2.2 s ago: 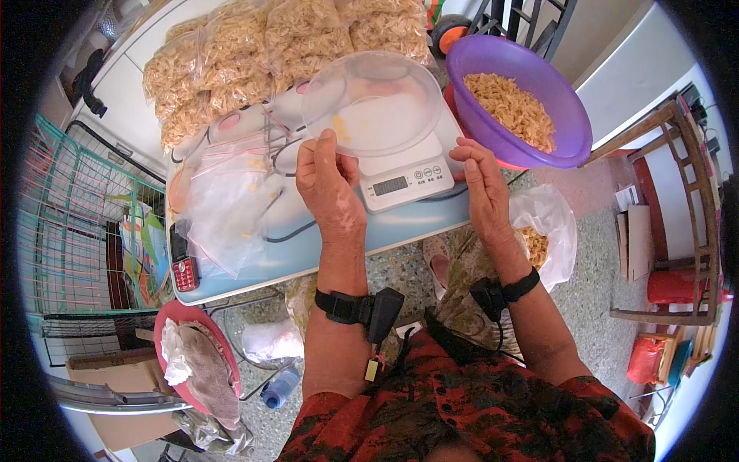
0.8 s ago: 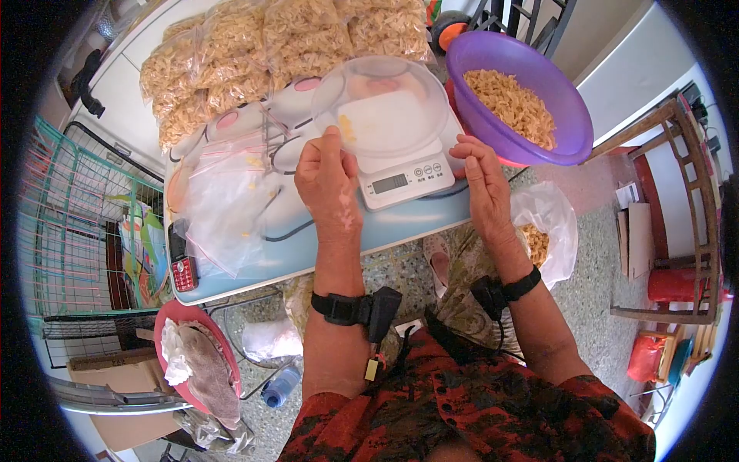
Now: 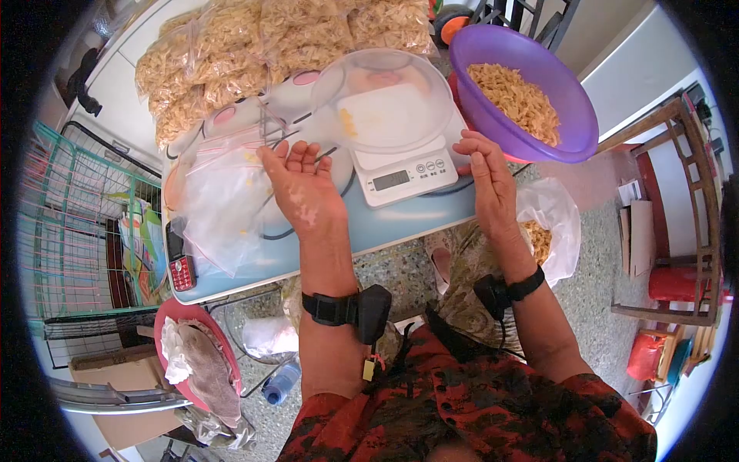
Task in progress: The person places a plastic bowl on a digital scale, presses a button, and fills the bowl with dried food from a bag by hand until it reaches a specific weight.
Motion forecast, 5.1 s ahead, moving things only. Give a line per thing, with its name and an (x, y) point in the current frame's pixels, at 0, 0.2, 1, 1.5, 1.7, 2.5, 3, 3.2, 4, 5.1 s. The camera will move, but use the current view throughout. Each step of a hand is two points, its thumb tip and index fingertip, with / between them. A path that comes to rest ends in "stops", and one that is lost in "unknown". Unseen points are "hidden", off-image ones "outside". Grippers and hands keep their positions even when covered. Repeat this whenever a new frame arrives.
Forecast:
clear plastic bowl: (382, 102) (382, 102) (382, 102) (382, 102) (382, 102) (384, 100) (364, 92) (366, 93) (363, 94) (386, 106)
left hand: (258, 151)/(287, 143) (257, 151)/(286, 143) (262, 149)/(290, 141) (286, 131)/(299, 133) (303, 122)/(307, 126) (333, 124)/(306, 116) (315, 129)/(291, 122) (315, 129)/(292, 123) (313, 129)/(289, 123) (259, 146)/(286, 136)

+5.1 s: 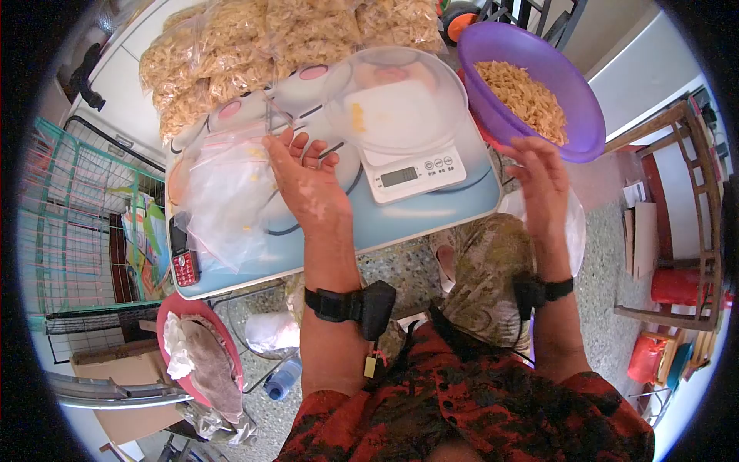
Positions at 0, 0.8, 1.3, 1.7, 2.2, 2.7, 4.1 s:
left hand: (265, 140)/(292, 131) (274, 136)/(300, 131) (279, 133)/(304, 129) (285, 128)/(308, 128) (323, 110)/(314, 108) (344, 114)/(320, 103) (331, 115)/(308, 106)
right hand: (528, 154)/(522, 145) (517, 237)/(504, 236) (521, 238)/(524, 231) (507, 240)/(526, 224) (507, 242)/(518, 233) (525, 235)/(530, 232) (467, 183)/(450, 162)

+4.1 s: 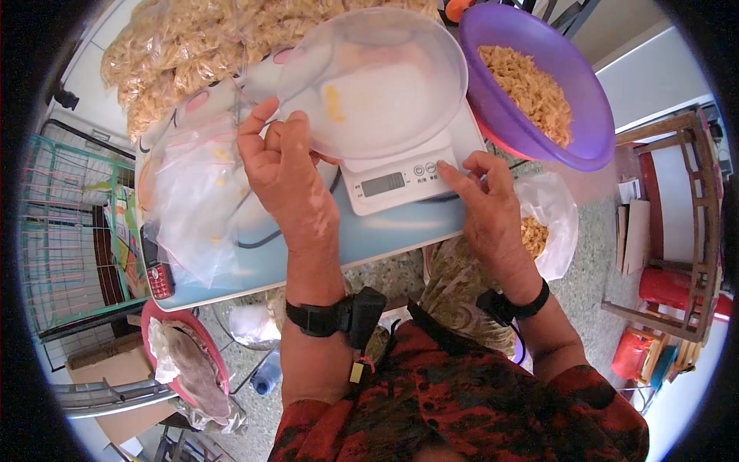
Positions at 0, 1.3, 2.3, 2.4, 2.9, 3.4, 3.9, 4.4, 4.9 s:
clear plastic bowl: (373, 84) (382, 99) stops
left hand: (299, 115)/(273, 103) (313, 114)/(290, 101) (279, 110)/(287, 105) (296, 108)/(289, 105) (313, 113)/(291, 103) (286, 105)/(288, 99) (288, 106)/(295, 103) (274, 112)/(289, 105) (271, 114)/(289, 109)
right hand: (463, 192)/(445, 169) (501, 235)/(515, 220) (505, 234)/(517, 222) (506, 235)/(518, 221) (505, 234)/(515, 218) (511, 233)/(519, 222) (530, 219)/(532, 218) (480, 175)/(481, 161) (450, 195)/(456, 168)

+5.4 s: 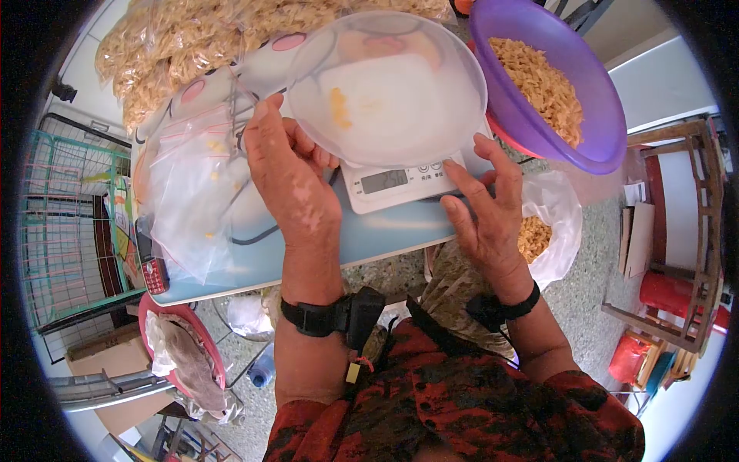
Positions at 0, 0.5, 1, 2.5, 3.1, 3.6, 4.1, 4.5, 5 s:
large handful of dried yellow strips: hidden hidden hidden hidden hidden (528, 232) (528, 236) (529, 239) (537, 246)
right hand: (450, 197)/(453, 165) (458, 196)/(477, 156) (534, 219)/(530, 219) (514, 242)/(519, 227) (505, 234)/(512, 221) (518, 229)/(522, 220) (528, 226)/(521, 224) (534, 231)/(528, 224) (557, 238)/(549, 224)

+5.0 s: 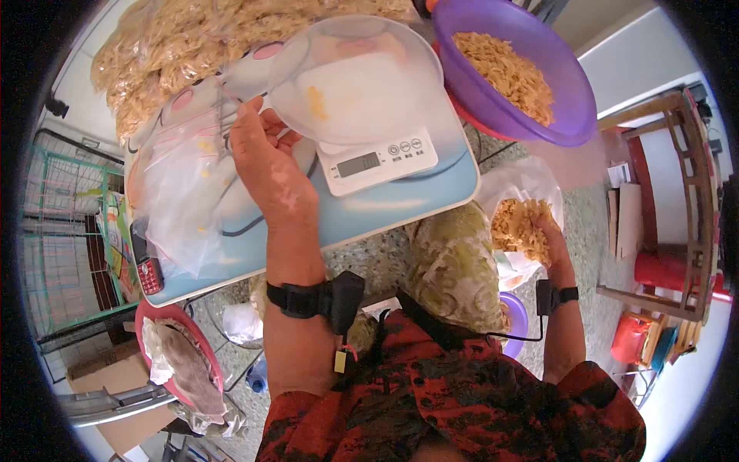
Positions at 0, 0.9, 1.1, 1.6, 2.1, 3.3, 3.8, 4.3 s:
large handful of dried yellow strips: (520, 228) (610, 174) (609, 100) (385, 40) (351, 86) (358, 81) stops
left hand: (240, 108)/(261, 100) (235, 115)/(254, 108) (230, 115)/(253, 108) (230, 116)/(249, 108) (231, 115)/(251, 106) (218, 122)/(238, 111) (225, 120)/(243, 109) (222, 126)/(241, 111)
right hand: (537, 216)/(529, 204) (629, 153)/(599, 128) (647, 78)/(597, 42) (334, 24)/(347, 9) (341, 96)/(321, 55) (459, 140)/(458, 134) (451, 150)/(451, 144) (448, 151)/(453, 143)

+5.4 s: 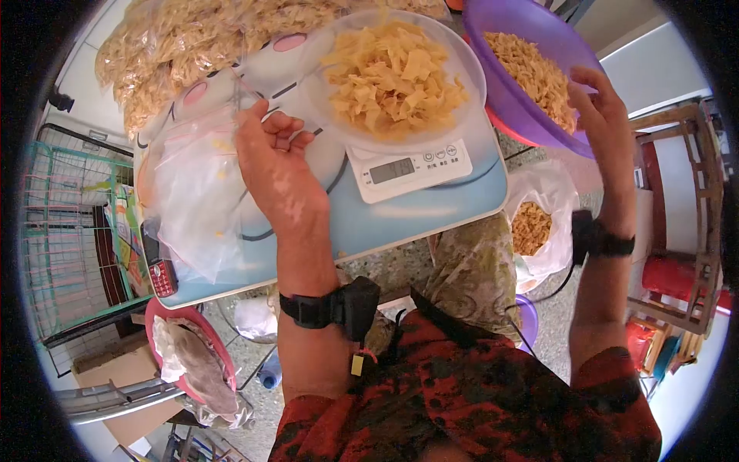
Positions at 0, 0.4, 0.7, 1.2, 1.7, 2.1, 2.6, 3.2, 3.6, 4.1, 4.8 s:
pinch of dried yellow strips: hidden hidden hidden (573, 70) (579, 56) (584, 4) hidden hidden hidden hidden hidden
right hand: (570, 89)/(572, 73) (538, 108)/(529, 86) (548, 91)/(545, 73) (578, 73)/(582, 90) (592, 66)/(588, 79) (606, 18)/(587, 21) (437, 50)/(445, 24) (573, 105)/(572, 101) (537, 88)/(524, 52) (528, 97)/(517, 81) (574, 70)/(570, 68)

